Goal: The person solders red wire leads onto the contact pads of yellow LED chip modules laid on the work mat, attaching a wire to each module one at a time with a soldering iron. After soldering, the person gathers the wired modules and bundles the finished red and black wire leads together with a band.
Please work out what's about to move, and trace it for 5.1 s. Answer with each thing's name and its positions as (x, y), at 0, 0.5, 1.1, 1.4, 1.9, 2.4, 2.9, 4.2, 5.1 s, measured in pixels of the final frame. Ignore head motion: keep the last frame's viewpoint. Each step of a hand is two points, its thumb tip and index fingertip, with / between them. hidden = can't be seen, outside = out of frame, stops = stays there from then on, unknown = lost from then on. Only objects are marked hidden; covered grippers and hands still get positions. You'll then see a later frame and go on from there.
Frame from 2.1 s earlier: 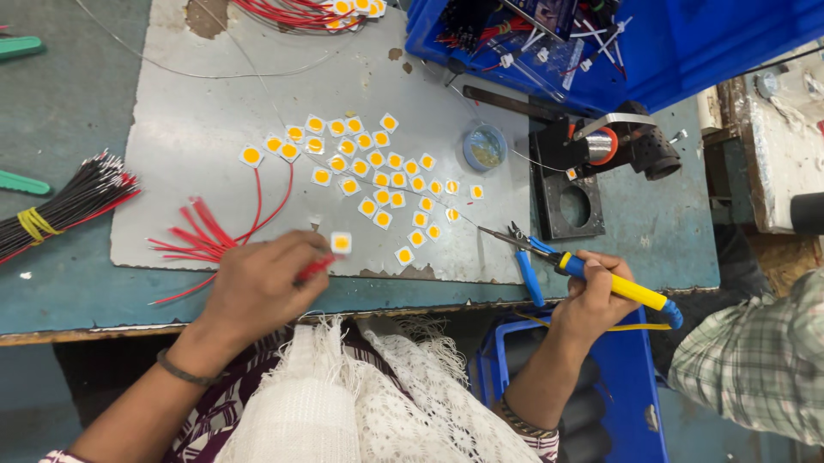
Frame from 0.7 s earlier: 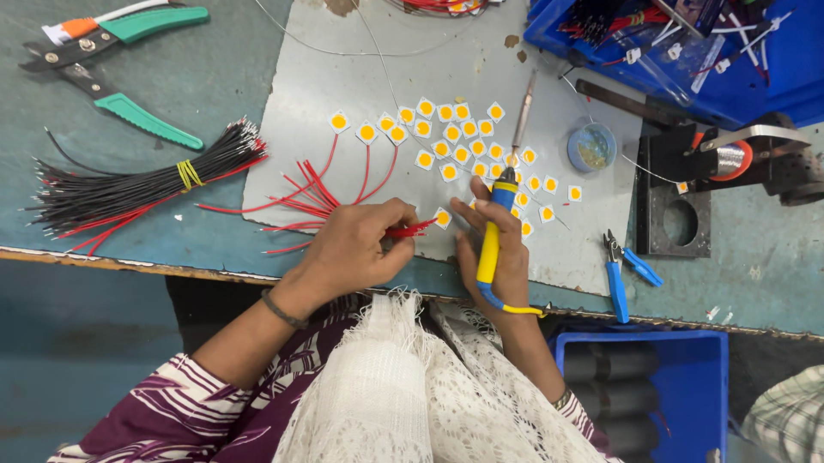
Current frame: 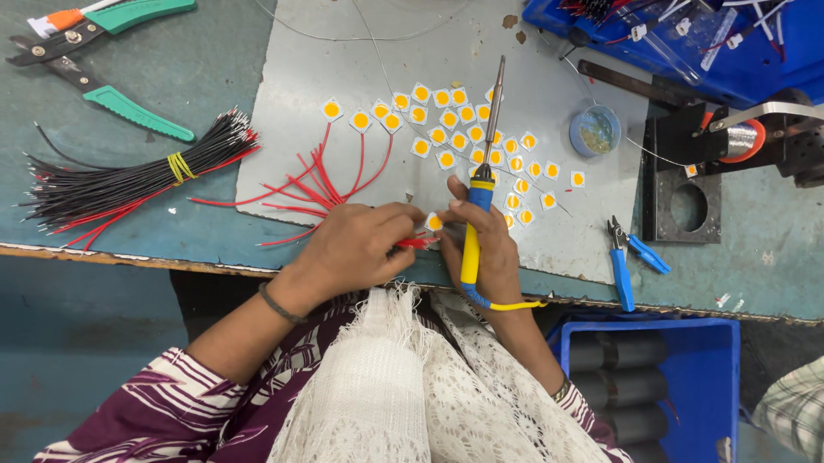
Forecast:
yellow and blue soldering iron: (480, 199) (515, 234) (586, 309) (543, 314) (531, 324) (529, 333) (528, 333) (412, 177) (486, 233)
bunch of red wires: (345, 213) (338, 225) (333, 238) (329, 246) (322, 250) (318, 249) (318, 249) (237, 230) (318, 241)
yellow LED chip module: (434, 223) (426, 243) (422, 260) (419, 268) (414, 272) (410, 273) (410, 274) (303, 168) (316, 117)
left hand: (411, 249)/(407, 231) (401, 263)/(406, 241) (395, 275)/(409, 254) (393, 283)/(404, 262) (389, 285)/(400, 266) (386, 286)/(397, 267) (385, 288)/(397, 269) (296, 216)/(291, 194) (379, 269)/(385, 253)
right hand: (442, 233)/(456, 205) (492, 255)/(503, 233) (599, 310)/(597, 296) (540, 306)/(541, 297) (522, 316)/(523, 307) (518, 323)/(521, 312) (517, 322)/(520, 313) (405, 220)/(390, 191) (448, 257)/(465, 237)

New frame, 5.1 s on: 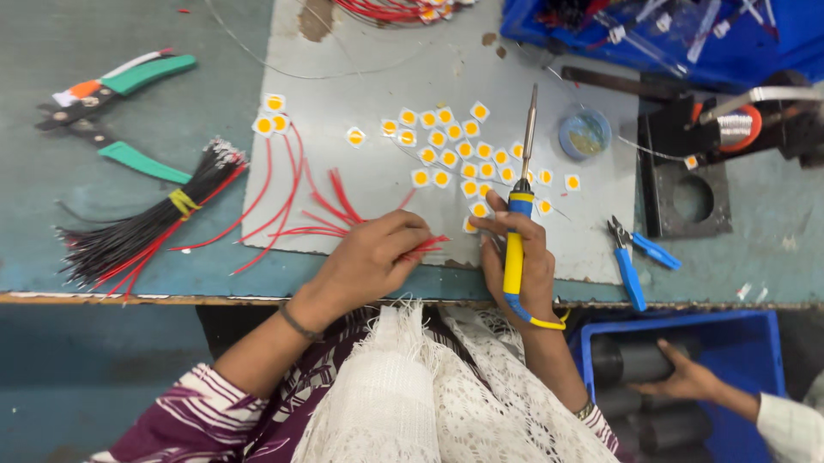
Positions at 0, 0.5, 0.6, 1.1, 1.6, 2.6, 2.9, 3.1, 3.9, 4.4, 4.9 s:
yellow and blue soldering iron: (519, 210) (502, 211) (501, 213) (587, 242) (575, 277) (576, 261) (571, 259) (577, 261) (580, 260) (583, 248) (595, 232)
bunch of red wires: (363, 231) (380, 216) (381, 216) (377, 212) (373, 202) (375, 190) (375, 190) (375, 191) (379, 190) (371, 184) (345, 190)
yellow LED chip module: (471, 225) (468, 228) (467, 231) (463, 227) (462, 223) (466, 211) (465, 211) (466, 211) (469, 210) (460, 206) (436, 191)
yellow LED chip module: hidden (462, 173) (462, 173) (462, 173) (462, 173) (462, 173) (462, 173) (462, 173) (462, 173) (462, 173) (428, 162)
left hand: (421, 253)/(427, 237) (441, 260)/(441, 237) (442, 261)/(442, 237) (442, 256)/(446, 229) (436, 248)/(440, 227) (436, 236)/(446, 214) (437, 236)/(445, 214) (437, 237)/(446, 213) (441, 239)/(453, 212) (437, 233)/(439, 214) (403, 218)/(410, 195)
right hand: (483, 238)/(500, 215) (468, 239)/(483, 214) (468, 243)/(483, 217) (586, 271)/(599, 238) (577, 270)/(572, 261) (565, 250)/(562, 244) (559, 250)/(557, 241) (563, 251)/(561, 242) (564, 250)/(563, 241) (572, 235)/(570, 227) (598, 229)/(597, 208)

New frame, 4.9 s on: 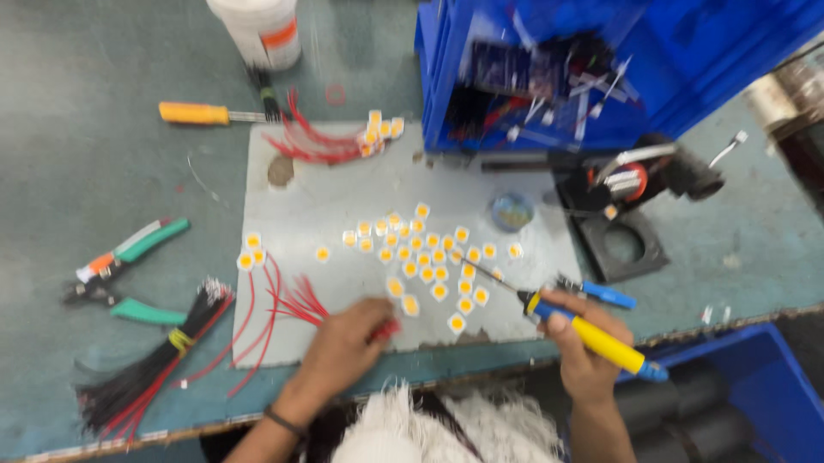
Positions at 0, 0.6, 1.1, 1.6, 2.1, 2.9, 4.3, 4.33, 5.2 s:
yellow and blue soldering iron: (556, 315) (461, 255) (446, 262) (447, 281) (465, 297) (549, 348) (537, 345) (537, 346) (547, 342)
bunch of red wires: (332, 322) (280, 323) (337, 327) (341, 328) (346, 326) stops
yellow LED chip module: (411, 306) (343, 245) stops
yellow LED chip module: (395, 287) (325, 253) stops
yellow LED chip module: hidden (441, 290) (428, 287) (422, 310) (426, 321) stops
left hand: (388, 334)/(390, 312) (342, 290)/(340, 283) (402, 323)/(403, 313) (407, 339)/(403, 330) (416, 350)/(412, 321) (416, 346)/(409, 331) stops
right hand: (556, 312)/(553, 292) (450, 286)/(445, 257) (438, 303)/(429, 270) (436, 320)/(430, 290) (453, 319)/(450, 297) (549, 345)/(545, 334) (525, 343)/(524, 329) (524, 343)/(524, 329) (538, 340)/(538, 327)

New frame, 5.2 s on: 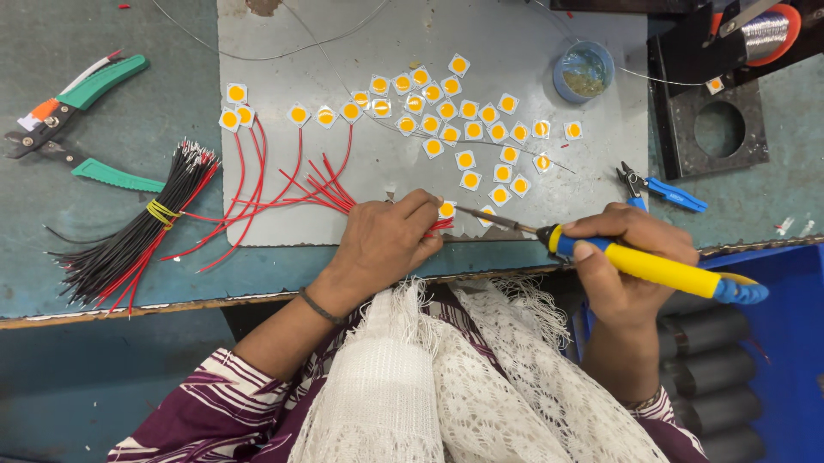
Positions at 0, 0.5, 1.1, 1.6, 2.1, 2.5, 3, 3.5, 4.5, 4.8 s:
yellow and blue soldering iron: (590, 246) (580, 190) (468, 188) (477, 179) (473, 179) stops
bunch of red wires: (358, 211) (329, 211) (328, 210) (342, 217) (341, 213) (343, 211) stops
yellow LED chip module: (299, 114) (270, 98) (252, 92) stops
yellow LED chip module: (350, 112) (336, 133) (305, 139) stops
yellow LED chip module: (447, 210) (421, 163) (395, 134) stops
left hand: (437, 233)/(429, 217) (398, 202)/(394, 179) (396, 208)/(397, 192) (410, 234)/(406, 218) (417, 232)/(415, 218) (421, 238)/(419, 218) (420, 238)/(416, 224) (419, 236)/(418, 217) stops
right hand: (581, 243)/(582, 227) (570, 225)/(577, 181) (458, 218)/(448, 201) (451, 216)/(458, 190) (450, 218)/(453, 190) (448, 220)/(450, 192) (451, 222)/(449, 196) (450, 220)/(449, 191) (447, 215)/(448, 187) (453, 212)/(451, 187)

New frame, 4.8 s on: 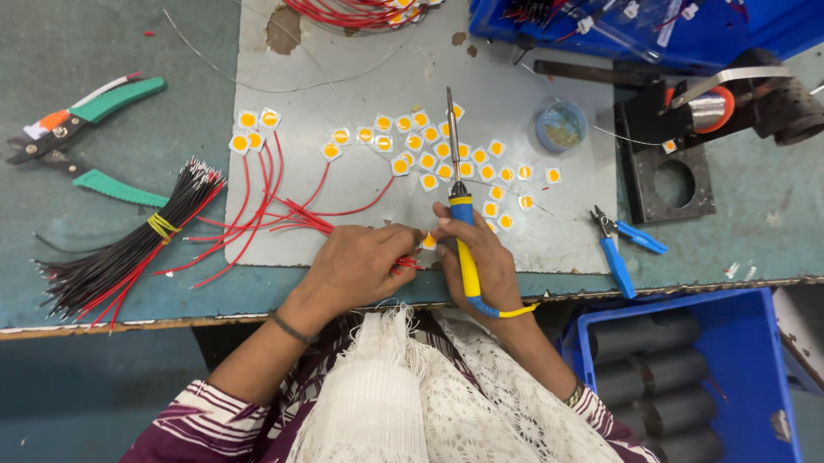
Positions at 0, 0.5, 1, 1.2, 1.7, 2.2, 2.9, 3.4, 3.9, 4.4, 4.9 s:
yellow and blue soldering iron: (462, 215) (501, 243) (534, 250) (542, 255) (553, 267) (563, 272) (567, 272) (575, 275) (575, 282) (549, 280) (543, 282)
right hand: (445, 246)/(446, 222) (486, 257)/(486, 240) (520, 265)/(542, 235) (525, 263)/(550, 237) (535, 275)/(563, 254) (554, 280)/(571, 253) (559, 281)/(571, 248) (570, 281)/(580, 253) (576, 279)/(574, 264) (539, 273)/(536, 262) (532, 276)/(529, 261)

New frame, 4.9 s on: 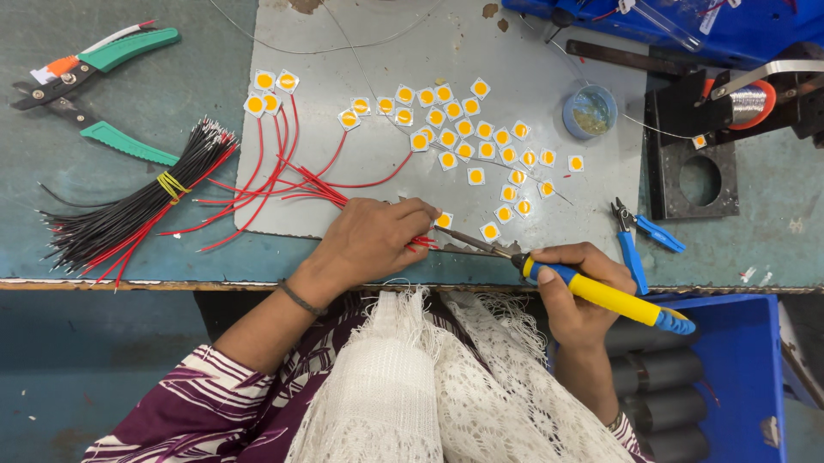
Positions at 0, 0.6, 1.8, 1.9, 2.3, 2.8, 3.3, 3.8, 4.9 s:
yellow and blue soldering iron: (558, 275) (556, 273) (555, 276) (555, 276) (555, 275) (555, 275) (550, 274) (574, 273) (514, 185)
yellow LED chip module: (444, 220) (443, 220) (445, 219) (445, 219) (445, 218) (445, 218) (443, 218) (444, 221) (369, 113)
left hand: (425, 245)/(425, 225) (425, 244)/(424, 225) (426, 243)/(427, 222) (426, 243)/(427, 221) (427, 243)/(427, 221) (426, 242)/(428, 220) (425, 242)/(423, 223) (425, 245)/(426, 225) (422, 203)/(426, 192)
right hand: (547, 269)/(545, 253) (543, 266)/(541, 250) (541, 267)/(539, 252) (541, 266)/(538, 251) (540, 267)/(539, 252) (540, 266)/(540, 252) (538, 266)/(536, 251) (559, 268)/(557, 254) (472, 222)/(491, 192)

